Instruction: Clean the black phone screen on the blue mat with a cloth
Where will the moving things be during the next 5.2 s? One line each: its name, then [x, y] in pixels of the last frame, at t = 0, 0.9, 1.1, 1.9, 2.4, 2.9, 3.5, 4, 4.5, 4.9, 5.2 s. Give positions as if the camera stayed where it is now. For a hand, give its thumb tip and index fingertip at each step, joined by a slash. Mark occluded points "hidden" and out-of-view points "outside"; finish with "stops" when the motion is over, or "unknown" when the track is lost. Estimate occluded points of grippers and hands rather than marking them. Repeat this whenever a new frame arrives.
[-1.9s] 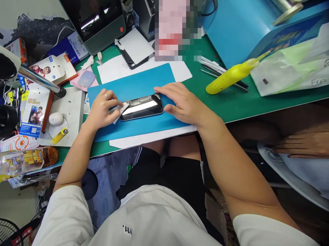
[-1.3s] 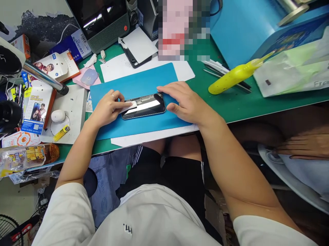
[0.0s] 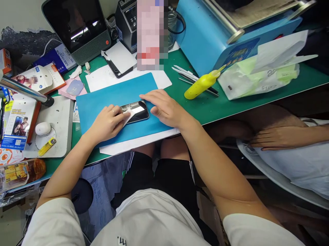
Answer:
small white cleaning cloth: [127, 116] [141, 110] [137, 110] [125, 114] [125, 114] [136, 109] [136, 111] [135, 111] [137, 110] [133, 112] [143, 114]
left hand: [126, 120]/[130, 115] [137, 120]/[142, 111] [132, 118]/[138, 108] [118, 121]/[126, 111] [118, 119]/[127, 110] [131, 115]/[136, 108] [131, 116]/[136, 110] [130, 115]/[135, 107] [130, 114]/[138, 106] [129, 115]/[134, 109] [144, 117]/[142, 114]
right hand: [152, 112]/[136, 98] [156, 109]/[137, 96] [161, 105]/[139, 92] [149, 102]/[138, 91] [150, 102]/[140, 91] [152, 102]/[141, 88] [155, 99]/[143, 87] [154, 99]/[142, 86] [160, 99]/[143, 83] [154, 104]/[143, 90] [155, 104]/[143, 92]

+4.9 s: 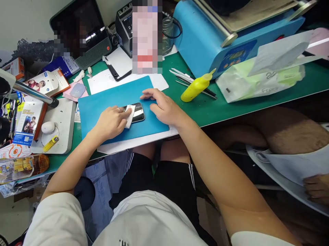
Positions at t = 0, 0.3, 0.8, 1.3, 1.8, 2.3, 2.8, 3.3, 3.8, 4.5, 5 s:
small white cleaning cloth: [130, 114] [139, 116] [144, 116] [111, 122] [109, 119] [108, 120] [109, 115] [103, 121] [111, 117] hidden hidden
left hand: [126, 117]/[131, 112] [139, 119]/[139, 116] [137, 122]/[143, 120] [106, 128]/[113, 125] [106, 125]/[110, 125] [105, 126]/[109, 126] [106, 123]/[110, 123] [100, 125]/[104, 128] [110, 123]/[115, 117] [141, 143]/[147, 120] [136, 137]/[137, 108]
right hand: [149, 106]/[139, 93] [151, 107]/[139, 95] [152, 109]/[138, 97] [152, 111]/[138, 104] [148, 112]/[136, 107] [149, 111]/[136, 105] [143, 112]/[135, 106] [144, 112]/[135, 102] [145, 109]/[135, 102] stops

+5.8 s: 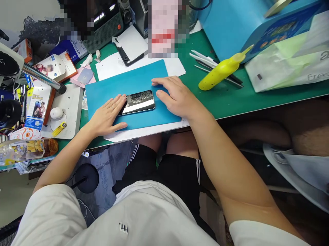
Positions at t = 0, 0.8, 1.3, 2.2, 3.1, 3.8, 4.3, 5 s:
small white cleaning cloth: hidden [111, 92] [111, 92] [123, 102] [139, 96] [132, 105] [137, 102] [144, 98]
left hand: [128, 128]/[128, 98] [123, 116]/[112, 88] [125, 119]/[126, 97] [119, 106]/[120, 102] [125, 115]/[121, 88] [122, 118]/[125, 93] [114, 118]/[121, 89] [125, 122]/[125, 93]
right hand: [157, 92]/[147, 83] [152, 95]/[147, 89] [142, 117]/[141, 90] [144, 109]/[143, 87] [141, 97]/[135, 96] [117, 128]/[130, 103] [103, 129]/[111, 103] [132, 123]/[142, 96]

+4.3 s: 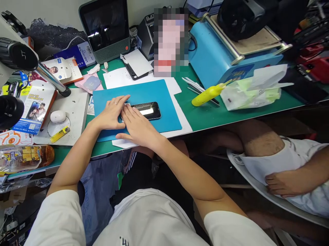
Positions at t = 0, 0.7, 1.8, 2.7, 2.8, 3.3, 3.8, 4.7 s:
small white cleaning cloth: [147, 110] [154, 107] [130, 106] [131, 104] [127, 106] [129, 107] [129, 107] [126, 104]
left hand: [123, 123]/[131, 97] [135, 128]/[135, 101] [124, 110]/[130, 99] [116, 104]/[120, 94] [116, 104]/[120, 96] stops
right hand: [113, 134]/[120, 109] [143, 128]/[150, 105] [113, 134]/[123, 108] [114, 134]/[126, 106] [114, 137]/[123, 109] [121, 131]/[124, 108] [122, 129]/[122, 108] [121, 130]/[121, 109]

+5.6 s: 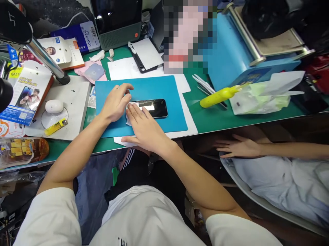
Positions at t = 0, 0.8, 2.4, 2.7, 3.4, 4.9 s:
small white cleaning cloth: [131, 108] [161, 111] hidden [186, 90] [179, 98] [179, 98]
left hand: [129, 92]/[133, 91] [130, 92]/[136, 85] [123, 83]/[126, 84] [129, 88]/[130, 90] [131, 119]/[130, 93] [132, 119]/[133, 88]
right hand: [117, 136]/[125, 107] [152, 143]/[154, 105] unknown

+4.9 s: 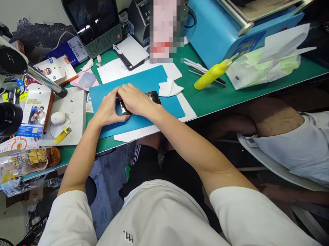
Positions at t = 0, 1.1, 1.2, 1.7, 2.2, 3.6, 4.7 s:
small white cleaning cloth: [170, 88] [164, 89] [165, 89] [163, 88] [165, 90] [164, 90] [149, 96]
clear glass screen protector: hidden [139, 101] [139, 100] [136, 90] [144, 91] [126, 90] [125, 87]
left hand: [129, 117]/[124, 89] [128, 114]/[127, 99] [129, 112]/[126, 100] [114, 88]/[120, 96] [139, 121]/[132, 90] [116, 101]/[119, 85] [137, 122]/[133, 94]
right hand: [124, 97]/[118, 99] [169, 82]/[158, 86] [166, 85]/[158, 88] [164, 83]/[158, 85] [161, 86]/[156, 86] [165, 99]/[161, 98] [135, 121]/[142, 97]

